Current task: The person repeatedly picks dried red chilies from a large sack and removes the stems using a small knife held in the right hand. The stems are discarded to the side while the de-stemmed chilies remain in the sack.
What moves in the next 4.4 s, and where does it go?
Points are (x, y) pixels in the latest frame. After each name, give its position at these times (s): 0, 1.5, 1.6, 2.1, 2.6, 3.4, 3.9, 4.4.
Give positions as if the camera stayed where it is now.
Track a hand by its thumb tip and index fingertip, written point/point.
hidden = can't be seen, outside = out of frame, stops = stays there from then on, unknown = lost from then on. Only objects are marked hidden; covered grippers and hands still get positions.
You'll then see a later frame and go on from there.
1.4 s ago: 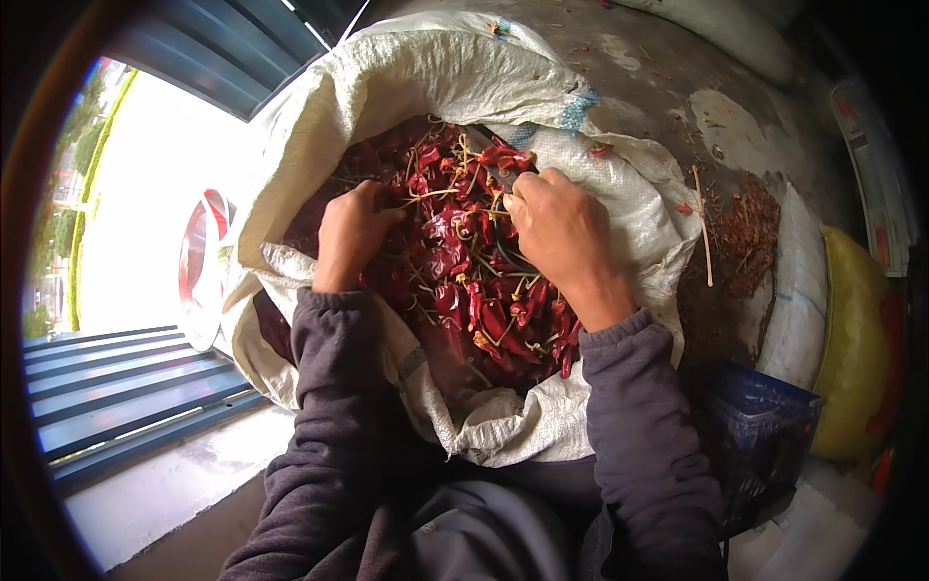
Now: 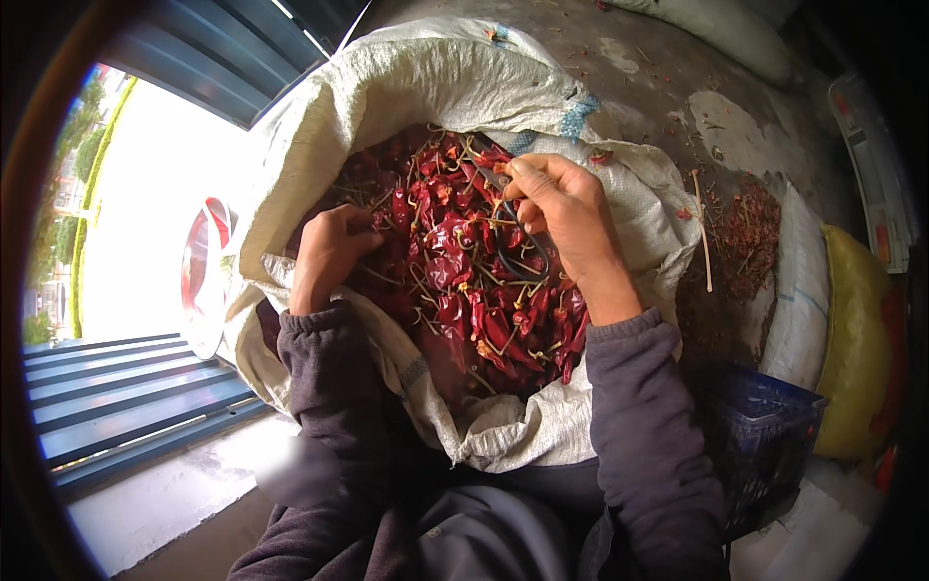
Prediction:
small bunch of dried red chilies: (377, 221) (445, 195) (446, 191) (473, 179) (501, 139) (484, 172) (524, 191) (524, 201)
left hand: (374, 237)/(369, 219) (404, 174)/(404, 174) (423, 179)/(421, 180) (460, 192)/(465, 163) (513, 139)/(531, 142) (492, 170)/(509, 163) (533, 203)/(526, 214) (527, 207)/(527, 227)
right hand: (511, 165)/(503, 173) (459, 205)/(477, 195) (453, 208)/(471, 205) (479, 191)/(486, 188) (515, 157)/(528, 157) (489, 207)/(489, 187) (532, 196)/(539, 191) (547, 178)/(533, 195)

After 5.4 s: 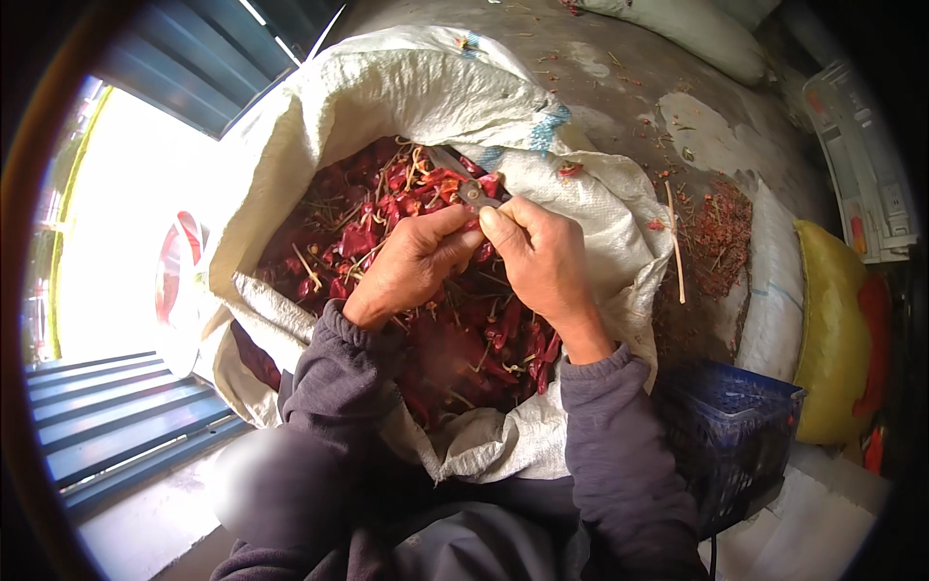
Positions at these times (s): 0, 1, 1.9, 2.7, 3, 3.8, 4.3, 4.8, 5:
dark metal scissors: (478, 199) (478, 199) (480, 203) (454, 241) (444, 242) (449, 243) (460, 230) (452, 243) (452, 241)
small bunch of dried red chilies: (473, 221) (392, 228) (367, 208) (360, 196) (368, 202) (387, 216) (395, 209) (395, 216) (392, 216)
left hand: (477, 234)/(486, 234) (404, 234)/(408, 237) (374, 211)/(390, 194) (361, 198)/(372, 187) (373, 201)/(385, 192) (397, 218)/(410, 215) (399, 207)/(410, 209) (403, 216)/(414, 218) (401, 216)/(415, 218)
right hand: (485, 212)/(498, 230) (552, 162)/(562, 159) (476, 238)/(497, 218) (427, 311)/(454, 237) (423, 325)/(461, 221) (426, 293)/(467, 230) (427, 308)/(472, 212) (424, 308)/(464, 224) (424, 293)/(466, 227)

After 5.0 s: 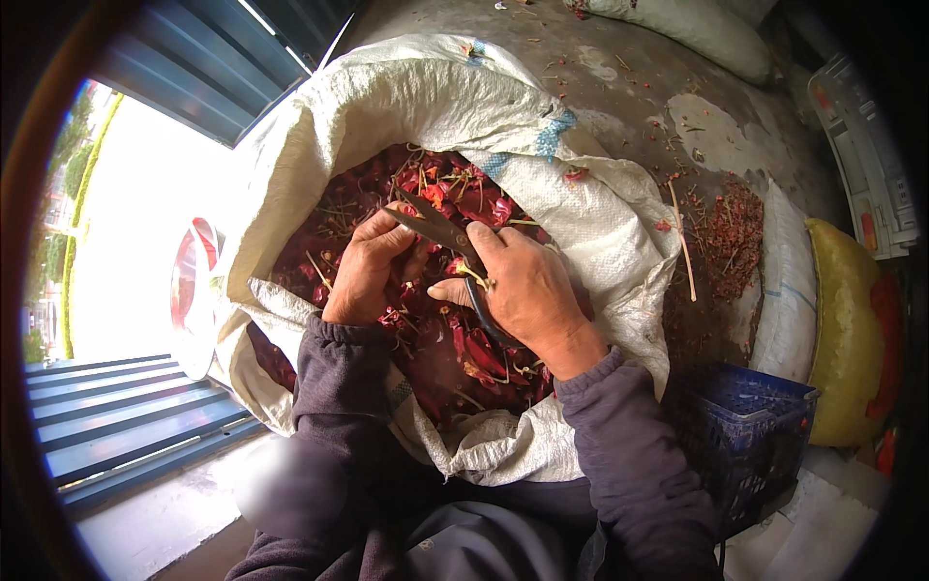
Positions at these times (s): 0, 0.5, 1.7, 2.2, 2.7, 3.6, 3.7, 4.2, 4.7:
dark metal scissors: (463, 244) (523, 212) hidden hidden hidden (526, 238) (526, 238) hidden hidden
small bunch of dried red chilies: (405, 221) (340, 199) (391, 220) (417, 236) (423, 233) (404, 224) (406, 219) (403, 220) (432, 228)
pale chili stem: hidden hidden hidden (426, 229) (453, 242) (614, 153) (575, 177) hidden hidden
left hand: (414, 221)/(427, 223) (341, 197)/(354, 176) (433, 232)/(428, 194) (449, 245)/(457, 224) (453, 243)/(456, 215) (443, 238)/(441, 219) (438, 234)/(434, 214) (438, 235)/(429, 212) (459, 242)/(457, 211)
right hand: (437, 295)/(477, 231) (521, 247)/(544, 217) (462, 219)/(460, 227) (454, 234)/(454, 229) (462, 235)/(468, 226) (602, 150)/(582, 150) (553, 159)/(556, 152) (448, 224)/(457, 218) (471, 231)/(475, 238)

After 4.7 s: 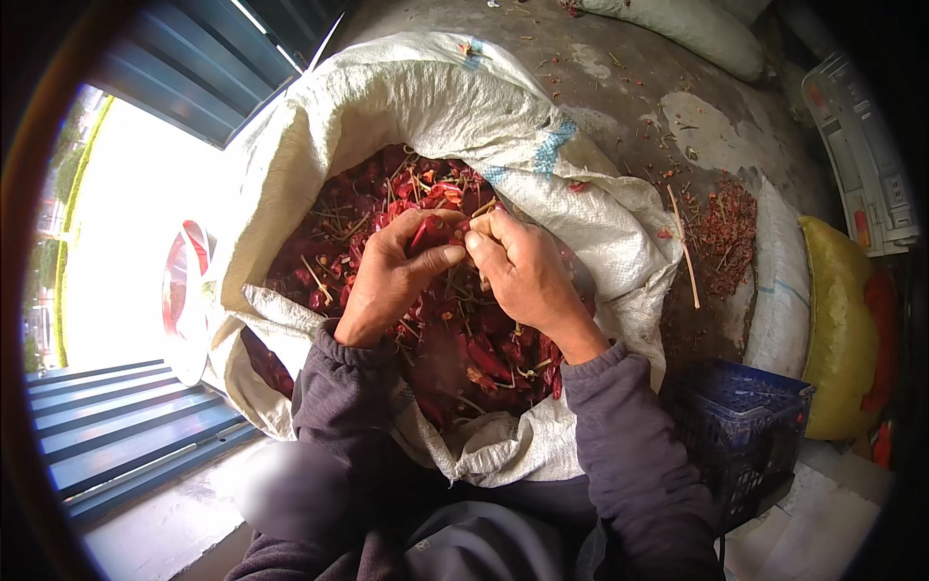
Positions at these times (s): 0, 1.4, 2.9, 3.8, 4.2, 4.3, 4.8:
dark metal scissors: hidden (523, 227) (470, 250) (474, 246) (527, 224) stops
small bunch of dried red chilies: (433, 232) (403, 213) (411, 223) (419, 221) (278, 248) (215, 308) hidden
left hand: (461, 246)/(458, 214) (413, 208)/(430, 200) (419, 230)/(430, 234) (430, 220)/(444, 221) (267, 253)/(285, 251) (216, 306)/(231, 306) (341, 240)/(334, 233)
right hand: (473, 235)/(476, 242) (536, 254)/(547, 222) (441, 322)/(475, 238) (451, 276)/(492, 244) (486, 242)/(530, 236) (528, 247)/(552, 218) (534, 251)/(550, 209)

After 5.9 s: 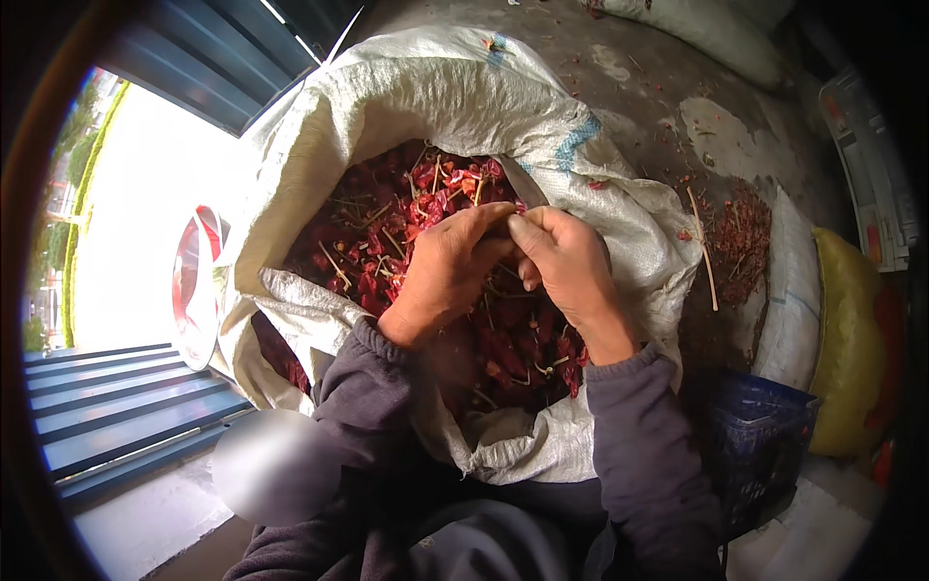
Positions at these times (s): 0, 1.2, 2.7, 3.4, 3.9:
dried red chili: (511, 214) (424, 196) (517, 214) (527, 228) (504, 233)
left hand: (505, 245)/(506, 209) (419, 205)/(420, 177) (517, 232)/(508, 199) (531, 258)/(530, 233) (506, 256)/(502, 242)
right hand: (509, 222)/(512, 238) (577, 163)/(561, 174) (522, 239)/(525, 241) (535, 228)/(554, 243) (511, 235)/(532, 243)

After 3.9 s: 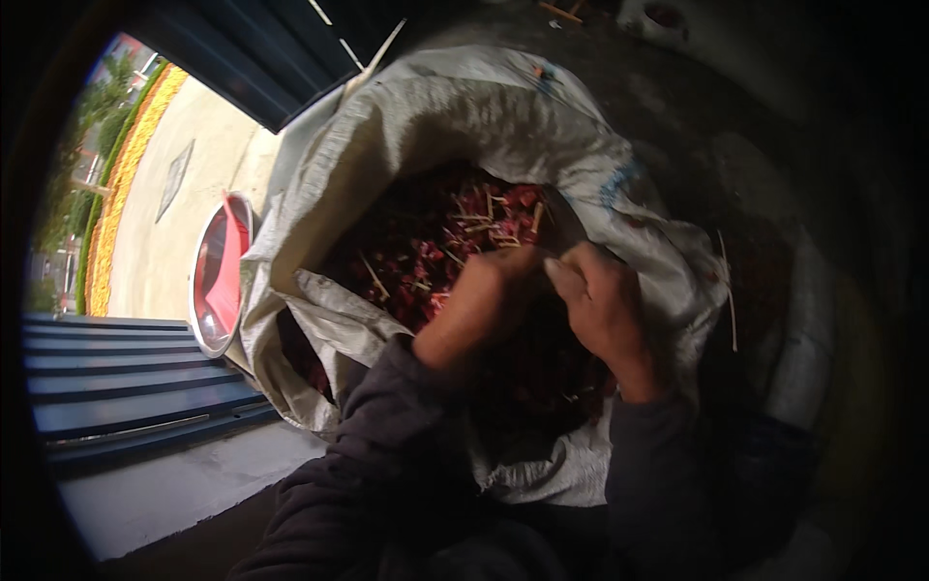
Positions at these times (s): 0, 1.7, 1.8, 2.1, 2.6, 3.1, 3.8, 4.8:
dried red chili: hidden hidden hidden (500, 202) (536, 240) (532, 249) (529, 244) (576, 273)
left hand: (541, 283)/(538, 268) (484, 177)/(478, 165) (489, 172)/(479, 161) (502, 214)/(504, 193) (527, 248)/(540, 228) (523, 239)/(538, 220) (529, 256)/(534, 231) (563, 282)/(573, 248)
right hand: (549, 262)/(568, 272) (633, 221)/(614, 224) (633, 220)/(611, 226) (618, 214)/(596, 236) (545, 247)/(548, 255) (527, 264)/(547, 275) (536, 260)/(562, 274) (592, 254)/(592, 288)

